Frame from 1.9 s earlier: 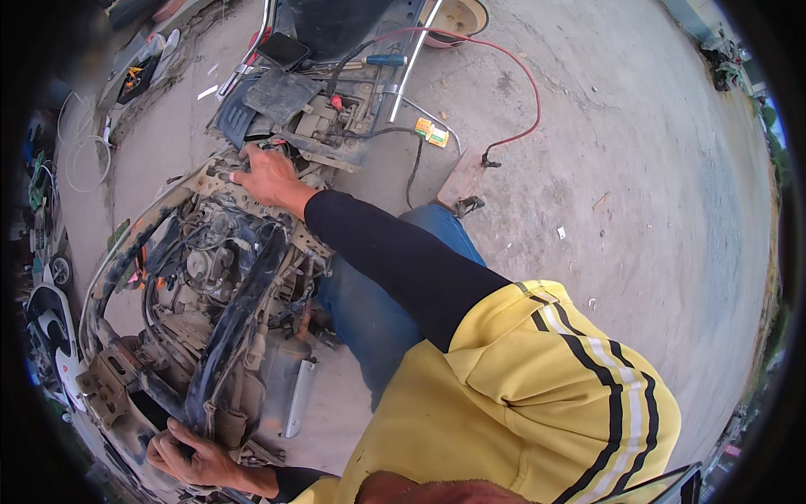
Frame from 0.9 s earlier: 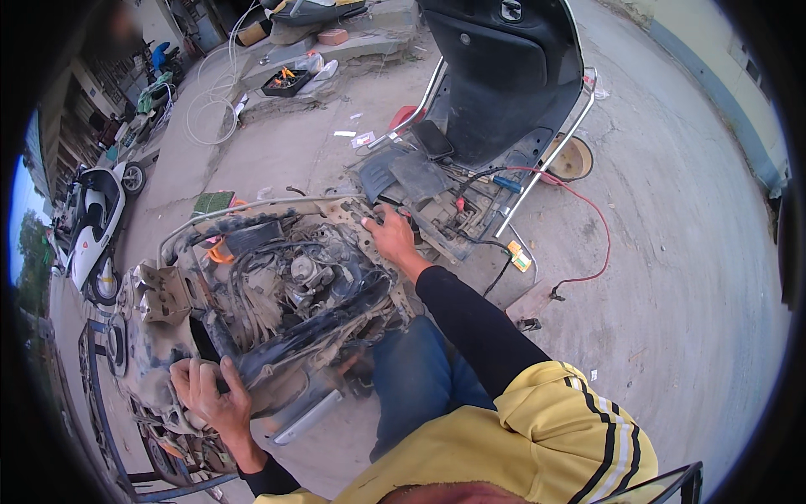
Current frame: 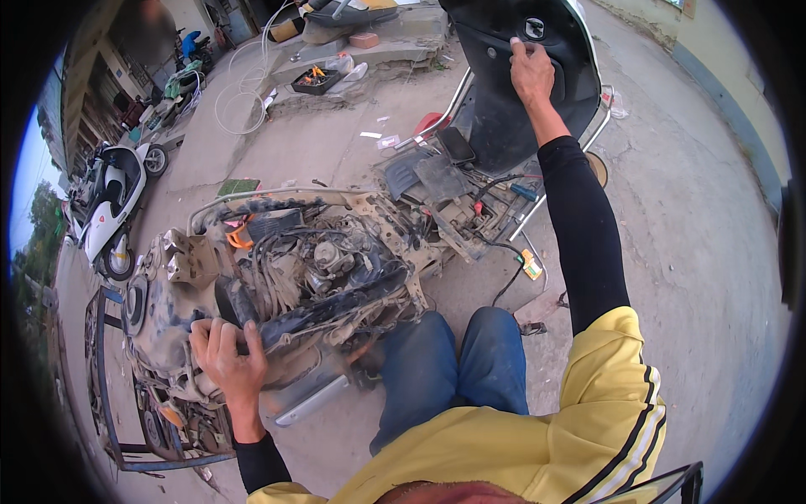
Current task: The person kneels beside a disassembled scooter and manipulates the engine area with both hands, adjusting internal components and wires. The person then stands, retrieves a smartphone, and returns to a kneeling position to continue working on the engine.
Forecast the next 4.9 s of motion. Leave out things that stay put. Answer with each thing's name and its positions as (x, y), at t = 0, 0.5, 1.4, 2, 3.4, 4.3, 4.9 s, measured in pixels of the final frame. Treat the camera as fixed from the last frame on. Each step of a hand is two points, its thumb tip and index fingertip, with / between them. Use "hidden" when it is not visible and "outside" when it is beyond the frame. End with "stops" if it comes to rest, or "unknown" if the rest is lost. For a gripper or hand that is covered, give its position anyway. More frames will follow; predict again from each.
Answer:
smartphone in a dark flip case: (456, 145) (456, 145) (454, 145) (462, 138) (463, 142) outside hidden
left hand: (245, 326)/(237, 345) (243, 326)/(235, 346) (241, 326)/(235, 346) (256, 323)/(242, 337) (281, 341)/(265, 348) outside outside
right hand: (510, 41)/(518, 49) (526, 19)/(524, 34) (465, 146)/(473, 154) (471, 141)/(477, 152) (496, 158)/(490, 164) unknown

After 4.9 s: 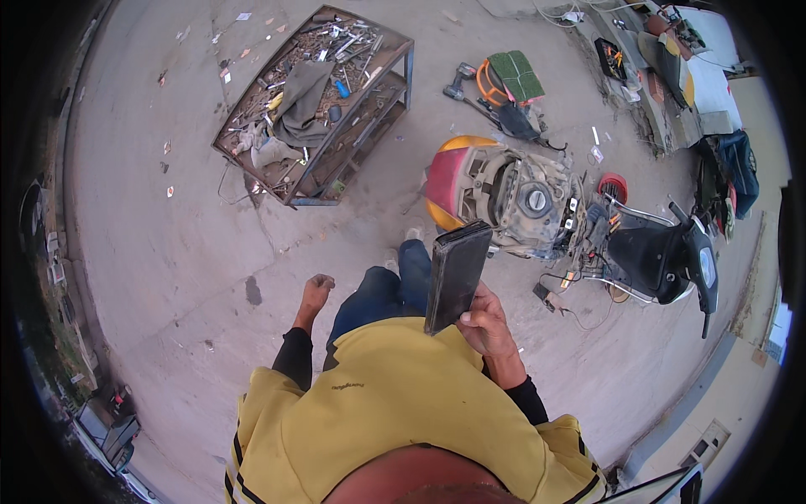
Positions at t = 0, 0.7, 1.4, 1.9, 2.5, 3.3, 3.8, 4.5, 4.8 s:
smartphone in a dark flip case: (456, 276) (428, 114) (519, 123) (535, 146) (473, 112) (438, 43) (476, 71) (456, 125) (455, 126)
left hand: (329, 283)/(331, 283) (332, 167)/(332, 161) (423, 80)/(425, 83) (451, 71)/(453, 79) (512, 60)/(507, 67) (530, 51)/(524, 54) (563, 70)/(557, 68) (475, 114)/(473, 118) (479, 118)/(473, 122)
right hand: (465, 319)/(455, 277) (457, 158)/(460, 136) (500, 135)/(521, 134) (520, 146)/(539, 156) (451, 97)/(460, 110) (429, 18)/(430, 31) (468, 48)/(468, 61) (449, 105)/(446, 111) (448, 109)/(447, 110)

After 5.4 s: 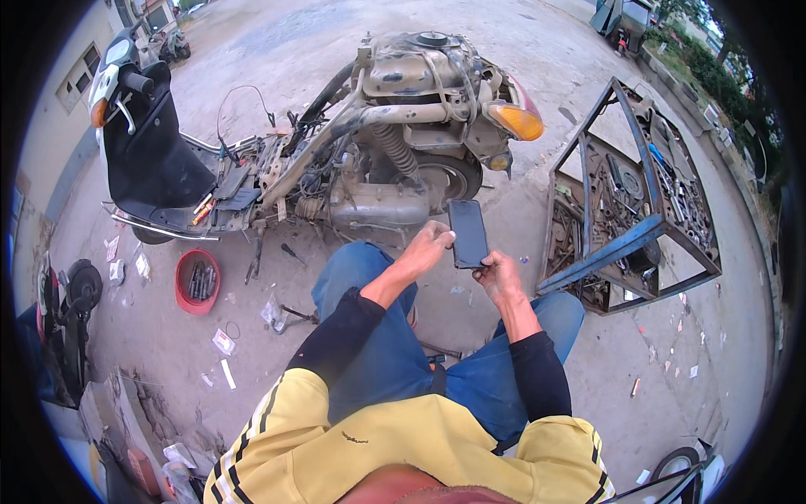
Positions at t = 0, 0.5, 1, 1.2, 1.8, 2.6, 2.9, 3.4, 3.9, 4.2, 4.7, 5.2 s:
smartphone in a dark flip case: (469, 234) (482, 233) (511, 256) (503, 247) (538, 226) (536, 229) (536, 229) (544, 236) stops
left hand: (451, 235)/(446, 234) (471, 227)/(472, 229) (502, 247)/(499, 253) (498, 240)/(497, 245) (492, 274)/(492, 261) (480, 290)/(486, 281) (483, 294)/(489, 288) (484, 297)/(491, 292) (487, 302)/(491, 298) stops
right hand: (485, 260)/(486, 258) (496, 266)/(492, 253) (530, 248)/(524, 248) (523, 239)/(521, 241) (556, 223)/(555, 223) (553, 223)/(550, 221) (553, 223)/(552, 223) (563, 232)/(557, 228) (566, 234)/(562, 231) (565, 232)/(564, 233) (565, 232)/(560, 229) (561, 227)/(558, 228)

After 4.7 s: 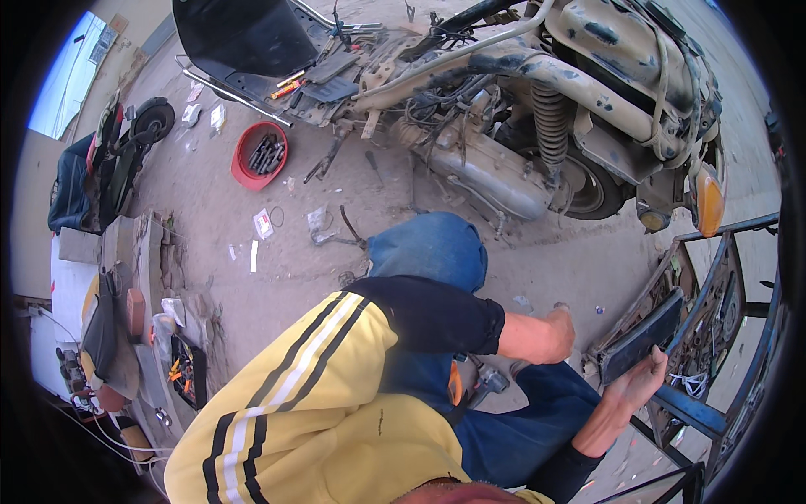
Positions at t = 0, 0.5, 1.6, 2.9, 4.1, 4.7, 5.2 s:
smartphone in a dark flip case: (641, 338) (641, 335) (642, 325) (638, 320) (631, 343) (627, 305) (621, 322)
left hand: (536, 352)/(547, 347) (534, 353)/(548, 346) (514, 282)/(514, 276) (496, 216)/(491, 224) (477, 234)/(475, 235) (489, 221)/(485, 226) (491, 227)/(483, 236)
right hand: (657, 350)/(656, 342) (658, 344)/(655, 342) (660, 334)/(659, 329) (656, 329)/(656, 321) (651, 352)/(650, 350) (651, 315)/(649, 314) (646, 333)/(643, 312)

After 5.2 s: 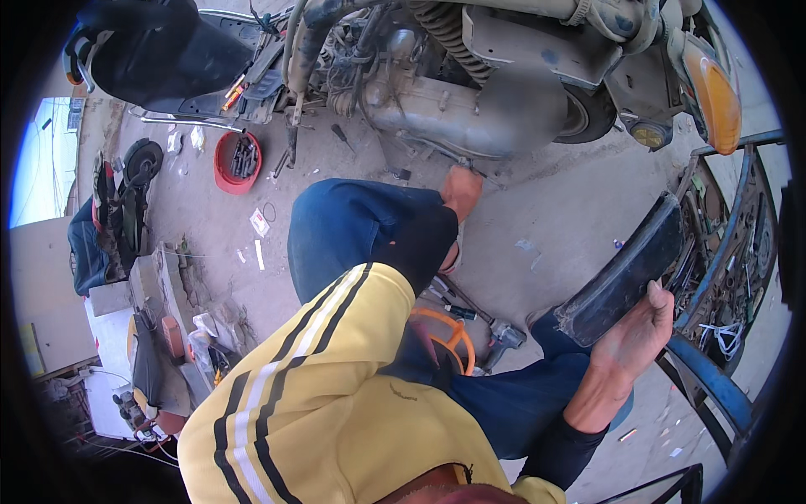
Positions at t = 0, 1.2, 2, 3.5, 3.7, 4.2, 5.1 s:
smartphone in a dark flip case: (622, 272) (629, 250) (639, 265) (646, 261) (639, 258) (625, 250) (607, 231)
left hand: (474, 170)/(468, 180) (484, 202)/(472, 208) outside/(545, 501) (620, 303)/(627, 269) (610, 301)/(619, 253) (607, 297)/(609, 229) (604, 265)/(589, 203)
right hand: (655, 287)/(651, 257) (657, 259)/(656, 258) (662, 280)/(662, 271) (653, 283)/(647, 277) (649, 280)/(645, 268) (626, 271)/(626, 265) (624, 254)/(617, 245)

